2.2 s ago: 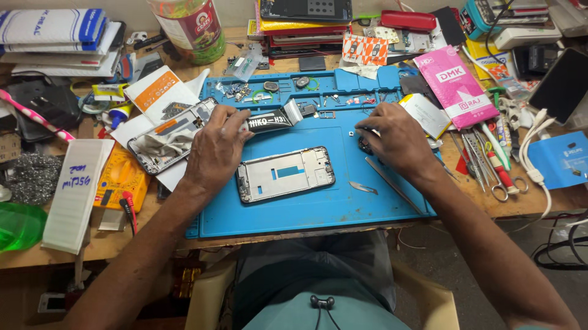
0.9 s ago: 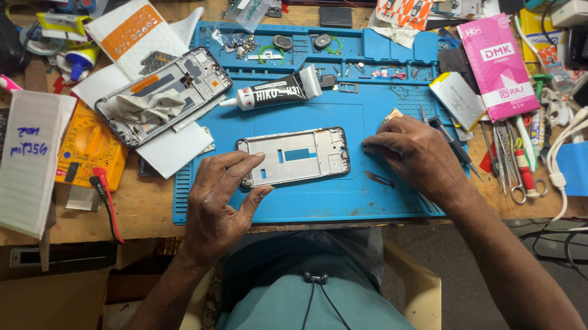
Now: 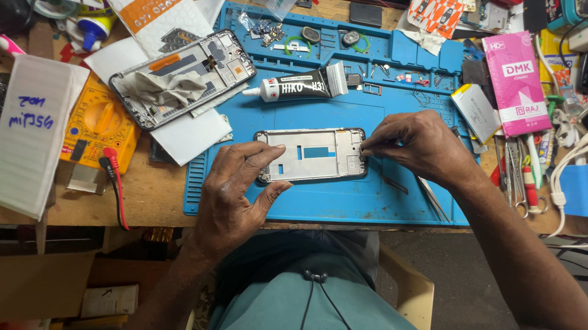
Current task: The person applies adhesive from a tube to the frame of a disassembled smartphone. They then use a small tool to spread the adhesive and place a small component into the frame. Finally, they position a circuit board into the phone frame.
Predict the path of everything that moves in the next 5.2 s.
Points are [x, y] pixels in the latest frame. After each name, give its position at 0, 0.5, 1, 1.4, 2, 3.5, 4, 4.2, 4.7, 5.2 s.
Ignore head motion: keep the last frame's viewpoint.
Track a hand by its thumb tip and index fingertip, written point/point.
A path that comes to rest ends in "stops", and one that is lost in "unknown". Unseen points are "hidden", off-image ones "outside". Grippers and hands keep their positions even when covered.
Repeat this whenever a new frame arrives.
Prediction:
silver phone frame with black rim: [311, 154] [315, 154] [314, 153] [314, 154] [315, 153] [322, 155] [318, 155] [319, 155] [364, 130] [364, 141]
tiny phone component: [362, 149] [375, 157] hidden hidden hidden hidden hidden hidden hidden hidden
left hand: [291, 188]/[282, 149] [320, 172]/[344, 154] [334, 182]/[347, 156] [335, 183]/[344, 156] [349, 176]/[365, 154] [344, 189]/[354, 133] [339, 186]/[345, 129] [339, 191]/[347, 131] [417, 149]/[417, 59] [383, 80]/[384, 84]
right hand: [368, 155]/[363, 145] [382, 168]/[368, 149] [382, 166]/[368, 152] [380, 165]/[367, 151] [386, 168]/[372, 149] [393, 180]/[387, 156] [384, 174]/[372, 152] [387, 172]/[374, 151] [430, 125]/[420, 98] [410, 83]/[396, 81]

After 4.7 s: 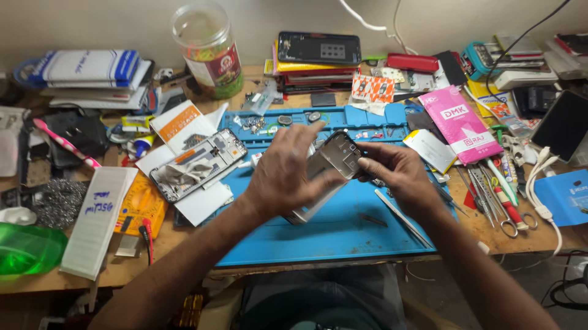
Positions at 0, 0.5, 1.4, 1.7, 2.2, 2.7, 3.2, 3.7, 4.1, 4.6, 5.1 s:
silver phone frame with black rim: [323, 176] [330, 185] [325, 188] [324, 189] [325, 186] [323, 188] [311, 215] [317, 213] stops
phone frame with orange strip and crumpled cloth: [198, 165] [198, 165] [198, 165] [198, 165] [198, 165] [198, 165] [198, 165] [198, 165] [201, 160] [232, 191] [236, 201]
long metal tweezers: [401, 218] [401, 218] [401, 218] [401, 218] [401, 218] [388, 206] [412, 205] [407, 203] stops
left hand: [339, 178]/[322, 125] [320, 140]/[326, 143] [320, 143]/[323, 145] [316, 139]/[321, 146] [308, 135]/[320, 145] [305, 137]/[319, 143] [345, 170]/[348, 172] [246, 174]/[241, 141] [204, 182]/[177, 134] [244, 217]/[204, 175] [250, 222]/[210, 188]
right hand: [360, 163]/[352, 147] [339, 139]/[334, 139] [338, 139]/[326, 139] [338, 143]/[327, 137] [352, 133]/[349, 114] [377, 213]/[377, 206] [416, 221]/[417, 205] [410, 219]/[412, 210] [406, 218]/[408, 212] [400, 230]/[405, 224] [402, 235]/[400, 226]

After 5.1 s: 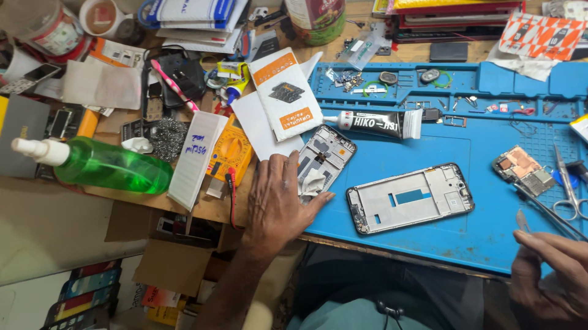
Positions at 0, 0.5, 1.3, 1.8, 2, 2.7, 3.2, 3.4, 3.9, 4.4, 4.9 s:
phone frame with orange strip and crumpled cloth: [317, 168] [319, 166] [323, 184] [320, 169] [317, 175] stops
phone circuit board: [523, 171] [523, 171] [523, 171] [523, 171] [523, 171] [536, 166] [524, 181] [522, 166] [482, 172] [450, 187] [493, 174]
left hand: [329, 197]/[293, 151] [329, 197]/[324, 152] [330, 215]/[320, 169] [327, 198]/[322, 160] [342, 218]/[356, 211] [404, 235]/[408, 214] [516, 187]/[515, 178] [514, 170]/[514, 159] [481, 170]/[492, 159] [422, 243]/[424, 179] [410, 230]/[419, 180]
right hand: [527, 254]/[529, 245] [521, 244]/[523, 240] [512, 247]/[510, 238] [540, 229]/[543, 223] outside [560, 169]/[557, 159] [554, 198]/[554, 178] [543, 201]/[559, 172] [525, 192]/[531, 168] [480, 204]/[482, 181] [520, 195]/[527, 173]

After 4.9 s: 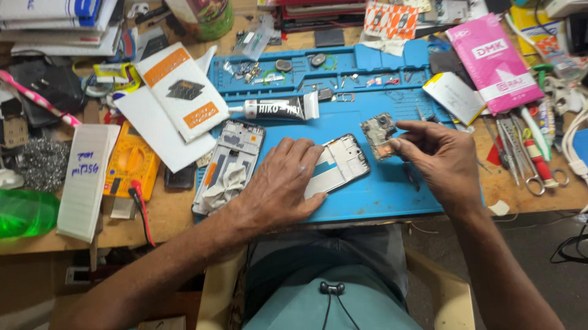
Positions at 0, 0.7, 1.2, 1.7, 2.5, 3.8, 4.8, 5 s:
silver phone frame with black rim: [322, 169] [318, 168] [320, 175] [320, 189] stops
small scalpel blade: [411, 176] [411, 176] [401, 172] [391, 168] [377, 170] [364, 168] [362, 160] [360, 159]
left hand: [321, 196]/[318, 149] [297, 180]/[299, 155] [324, 199]/[322, 153] [323, 211]/[331, 162] [321, 212]/[330, 162] [321, 208]/[329, 163] [333, 213]/[332, 159] [335, 209]/[334, 159]
right hand: [395, 145]/[397, 127] [445, 151]/[444, 139] [418, 183]/[410, 165] [391, 175]/[388, 146] [376, 174]/[370, 164] [364, 176]/[359, 165] [365, 166]/[357, 157] [363, 160]/[357, 156]

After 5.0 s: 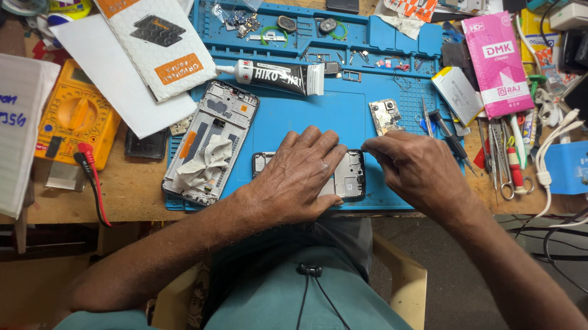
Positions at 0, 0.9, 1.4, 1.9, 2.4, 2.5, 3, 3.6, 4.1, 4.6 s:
silver phone frame with black rim: [311, 176] [312, 174] [313, 175] [312, 176] [312, 176] [313, 177] [319, 172] [324, 180] [323, 177] [324, 173]
phone circuit board: [386, 117] [386, 117] [386, 117] [386, 117] [386, 117] [386, 117] [386, 117] [371, 146] [350, 157] [348, 158]
small scalpel blade: [362, 149] [364, 155] [370, 150] [363, 153] [363, 153] [360, 153] [404, 186] [404, 186] hidden hidden
long metal tweezers: hidden hidden hidden hidden hidden hidden [424, 157] [454, 171] stops
left hand: [337, 203]/[343, 149] [336, 203]/[343, 149] [338, 203]/[344, 148] [336, 205]/[344, 150] [336, 205]/[343, 151] [337, 205]/[344, 150] [344, 200]/[346, 147] [330, 157]/[339, 126] [331, 162]/[346, 145] [337, 173]/[346, 139]
right hand: [374, 153]/[367, 148] [373, 158]/[365, 156] [378, 160]/[374, 148] [380, 168]/[370, 151] [378, 169]/[368, 152] [379, 170]/[366, 151] [413, 174]/[417, 156] [384, 181]/[405, 157] [354, 190]/[373, 171] [348, 193]/[371, 170]

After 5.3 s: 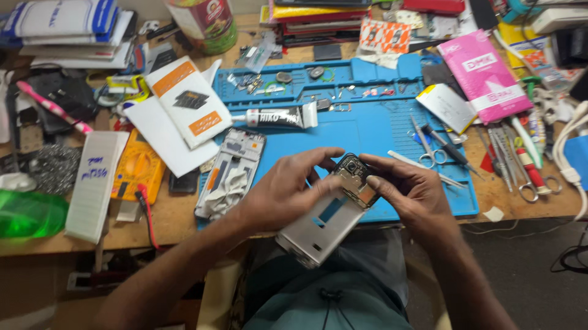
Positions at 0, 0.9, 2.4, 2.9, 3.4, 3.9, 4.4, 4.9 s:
silver phone frame with black rim: [329, 211] [334, 229] [343, 218] [344, 205] [348, 202] [344, 206] stops
phone circuit board: [356, 181] [347, 191] [346, 178] [344, 166] [345, 168] [345, 174] stops
left hand: [341, 192]/[343, 157] [328, 183]/[332, 185] [322, 173]/[328, 177] [318, 163]/[325, 168] [321, 166]/[329, 169] [324, 172]/[329, 172] [324, 174]/[330, 177] [327, 169]/[333, 172]
right hand: [372, 181]/[364, 158] [350, 186]/[346, 172] [345, 198]/[339, 177] [347, 187]/[335, 167] [349, 185]/[335, 170] [345, 190]/[348, 159] [363, 167]/[358, 159] [365, 164]/[358, 155]

